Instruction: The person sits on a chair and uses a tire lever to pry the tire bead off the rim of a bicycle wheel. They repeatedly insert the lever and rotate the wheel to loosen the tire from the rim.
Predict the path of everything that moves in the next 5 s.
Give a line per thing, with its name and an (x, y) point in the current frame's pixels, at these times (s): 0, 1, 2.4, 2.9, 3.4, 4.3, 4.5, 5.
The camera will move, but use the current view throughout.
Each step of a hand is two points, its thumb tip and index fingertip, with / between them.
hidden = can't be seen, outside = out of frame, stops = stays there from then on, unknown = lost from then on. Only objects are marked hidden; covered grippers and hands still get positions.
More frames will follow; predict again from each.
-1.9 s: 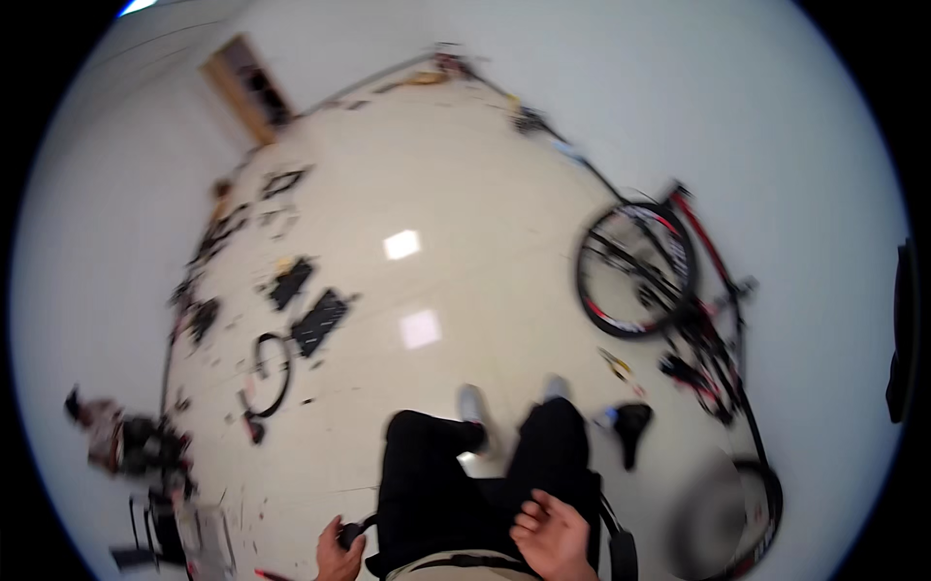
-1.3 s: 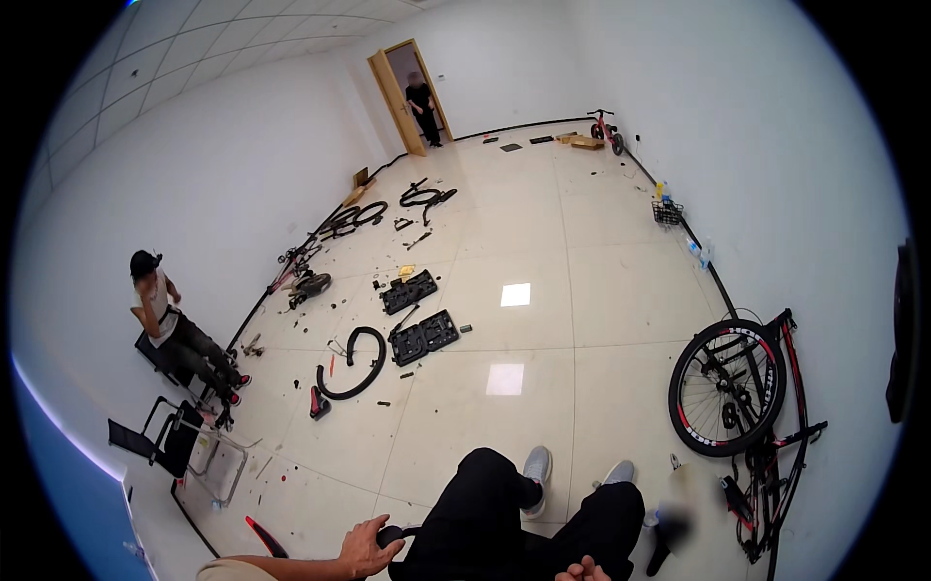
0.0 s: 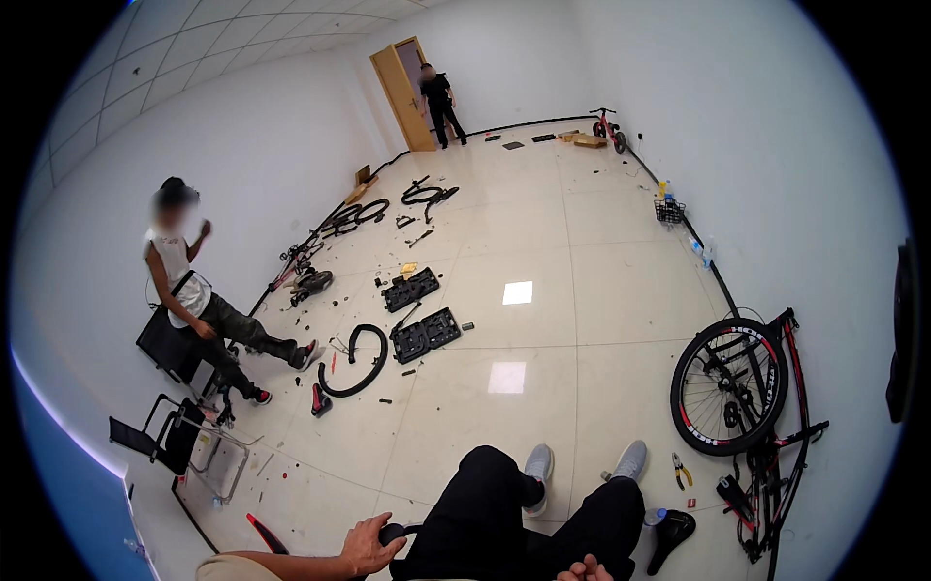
left hand: (403, 541)/(387, 514) (406, 541)/(388, 513) (417, 544)/(400, 516) (410, 535)/(395, 513) (408, 534)/(393, 514) (392, 518)/(385, 520) (401, 515)/(393, 516) (402, 521)/(384, 509)
right hand: (603, 567)/(590, 558) (600, 566)/(589, 557) (619, 565)/(605, 556) (613, 565)/(599, 555) (608, 564)/(597, 558) (603, 559)/(589, 556) (620, 554)/(600, 554) (612, 555)/(596, 553)

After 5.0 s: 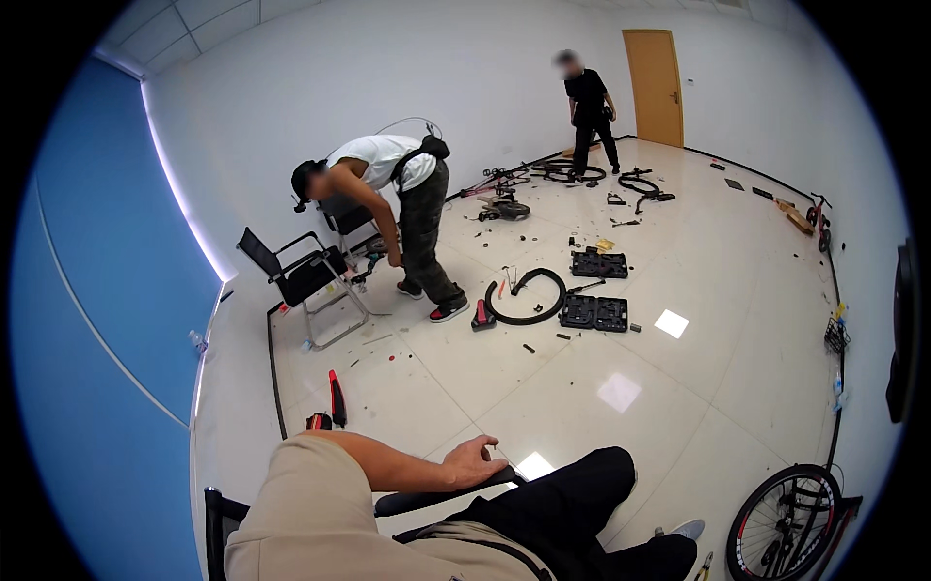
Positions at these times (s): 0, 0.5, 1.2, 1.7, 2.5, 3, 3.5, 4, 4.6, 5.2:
left hand: (506, 463)/(492, 443) (509, 469)/(498, 445) (512, 473)/(512, 447) (508, 473)/(511, 451) (603, 481)/(622, 456) (624, 459)/(629, 445) (619, 454)/(628, 441) (636, 473)/(650, 460) (642, 480)/(657, 468) (633, 479)/(649, 468)

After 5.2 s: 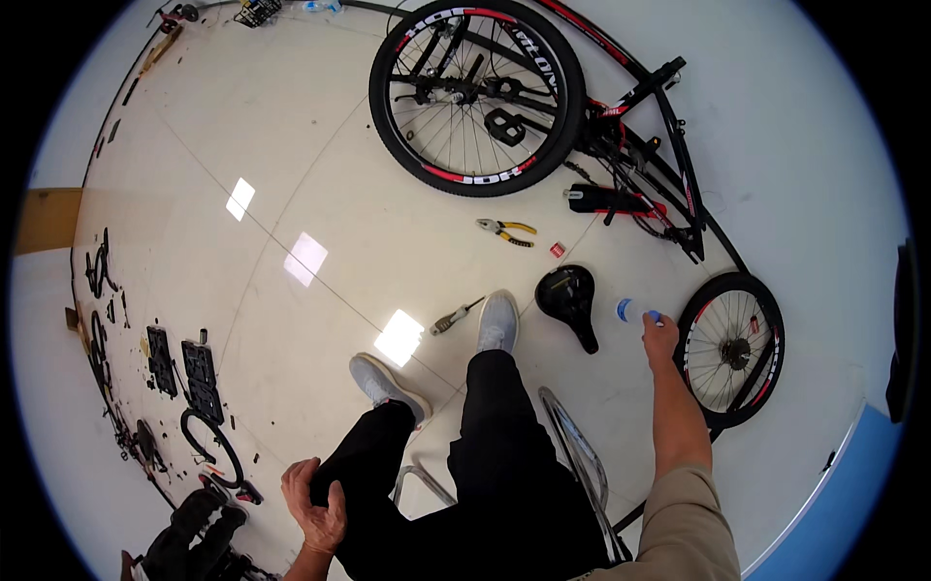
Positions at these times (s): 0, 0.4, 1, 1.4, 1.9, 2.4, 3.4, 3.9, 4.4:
black armchair with metal frame: (579, 458) (579, 458) (579, 458) (579, 458) (637, 523) (665, 551) outside hidden hidden
left hand: (334, 485)/(316, 461) (336, 482)/(318, 456) (339, 478)/(313, 453) (348, 537)/(314, 512) outside outside (373, 527)/(384, 545) (374, 521)/(380, 518) (373, 525)/(379, 518)
right hand: (645, 314)/(651, 318) (643, 318)/(657, 304) (576, 452)/(576, 433) (606, 528)/(620, 492) (625, 556)/(639, 520) (653, 559)/(667, 552) (653, 476)/(661, 483) (651, 466)/(670, 477) (664, 446)/(670, 456)

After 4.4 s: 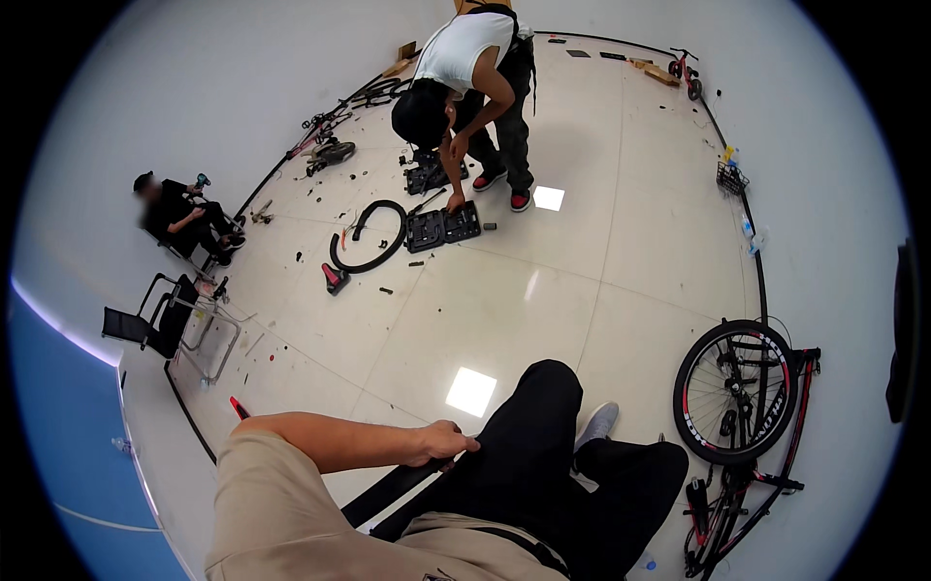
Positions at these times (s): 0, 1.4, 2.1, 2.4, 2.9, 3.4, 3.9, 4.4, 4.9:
bicycle front wheel with black tire and red-white rim: (735, 392) (735, 392) (728, 395) (706, 375) (634, 407) (629, 386) (647, 398) (613, 393) (613, 393)
left hand: (478, 446)/(461, 445) (644, 410)/(647, 387) (678, 429)/(675, 418) (655, 406)/(650, 394) (620, 424)/(614, 394) (630, 419)/(622, 395) (631, 435)/(627, 407) (615, 424)/(608, 411) (625, 412)/(614, 400)
right hand: outside (743, 466)/(751, 465) (761, 411)/(769, 415) (708, 395)/(718, 394) (605, 428)/(627, 428) (578, 438)/(593, 430) (579, 449)/(587, 441) (565, 445)/(580, 437) (568, 430)/(584, 427)

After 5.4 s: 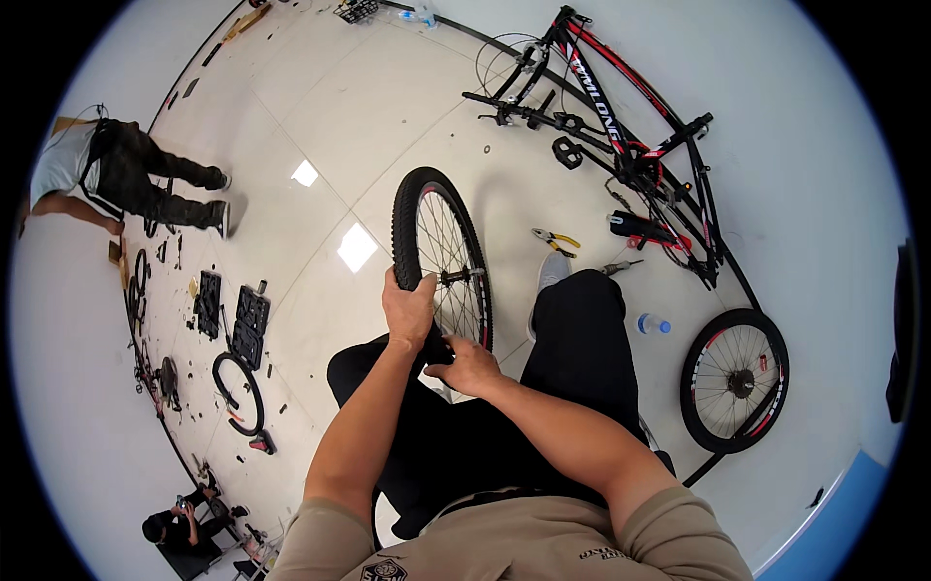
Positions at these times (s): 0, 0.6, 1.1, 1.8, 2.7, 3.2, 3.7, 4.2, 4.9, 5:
bicycle front wheel with black tire and red-white rim: (442, 272) (440, 282) (438, 282) (427, 267) (452, 266) (452, 251) (445, 265) (439, 274) stops
gray-handled screwdriver: (618, 267) (618, 267) (618, 267) (622, 287) (637, 288) (629, 183) (514, 247) (454, 232) (453, 215) (454, 216)
left hand: (429, 275)/(415, 273) (427, 306)/(409, 304) (421, 292)/(409, 289) (407, 268)/(401, 262) (443, 267)/(433, 263) (435, 242)/(409, 211) (433, 269)/(402, 255) (433, 278)/(405, 271) (427, 263)/(402, 268) (426, 263)/(402, 268)
right hand: (426, 372)/(442, 344) (429, 382)/(441, 354) (492, 231)/(487, 219) (622, 283)/(623, 286) (635, 288)/(634, 293) (627, 197)/(625, 193) (508, 269)/(518, 246) (462, 257)/(464, 226) (462, 244)/(471, 220) (461, 244)/(471, 220)

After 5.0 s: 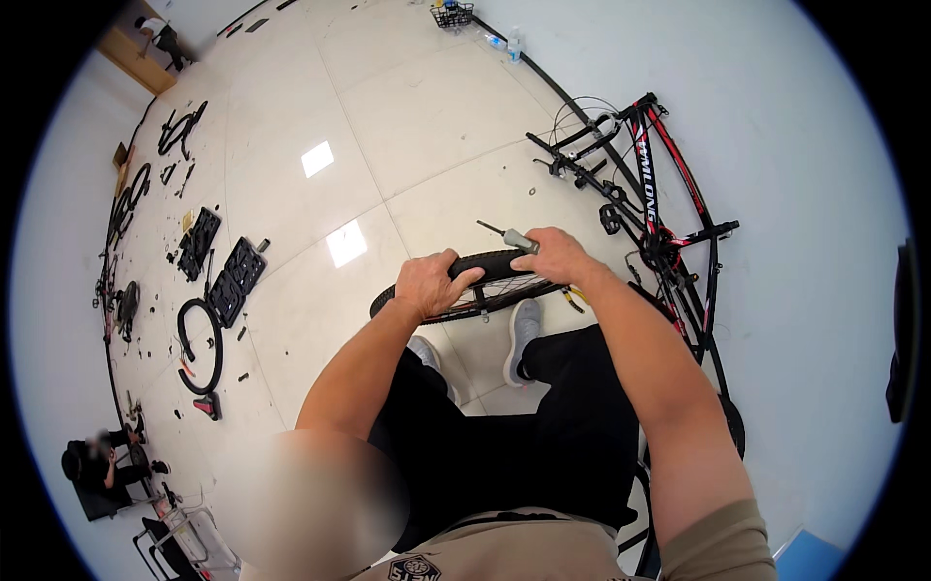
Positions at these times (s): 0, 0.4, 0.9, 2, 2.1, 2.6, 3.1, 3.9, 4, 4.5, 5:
gray-handled screwdriver: (516, 240) (517, 239) (516, 247) (540, 324) (542, 324) (536, 310) (529, 279) (511, 281) (520, 291) (502, 302) (488, 309)
left hand: (481, 273)/(449, 271) (491, 274)/(460, 266) (499, 283)/(470, 273) (491, 275)/(461, 274) (492, 275)/(460, 275) (493, 270)/(463, 273) (500, 266)/(475, 269) (489, 255)/(465, 269) (489, 251)/(466, 266) (476, 246)/(450, 262) (459, 282)/(440, 255)
right hand: (516, 267)/(525, 249) (517, 265)/(529, 248) (521, 273)/(530, 255) (536, 334)/(541, 314) (541, 335)/(544, 316) (542, 319)/(540, 301) (548, 282)/(543, 273) (530, 289)/(527, 277) (527, 304)/(529, 284) (498, 318)/(508, 296) (481, 326)/(481, 321)

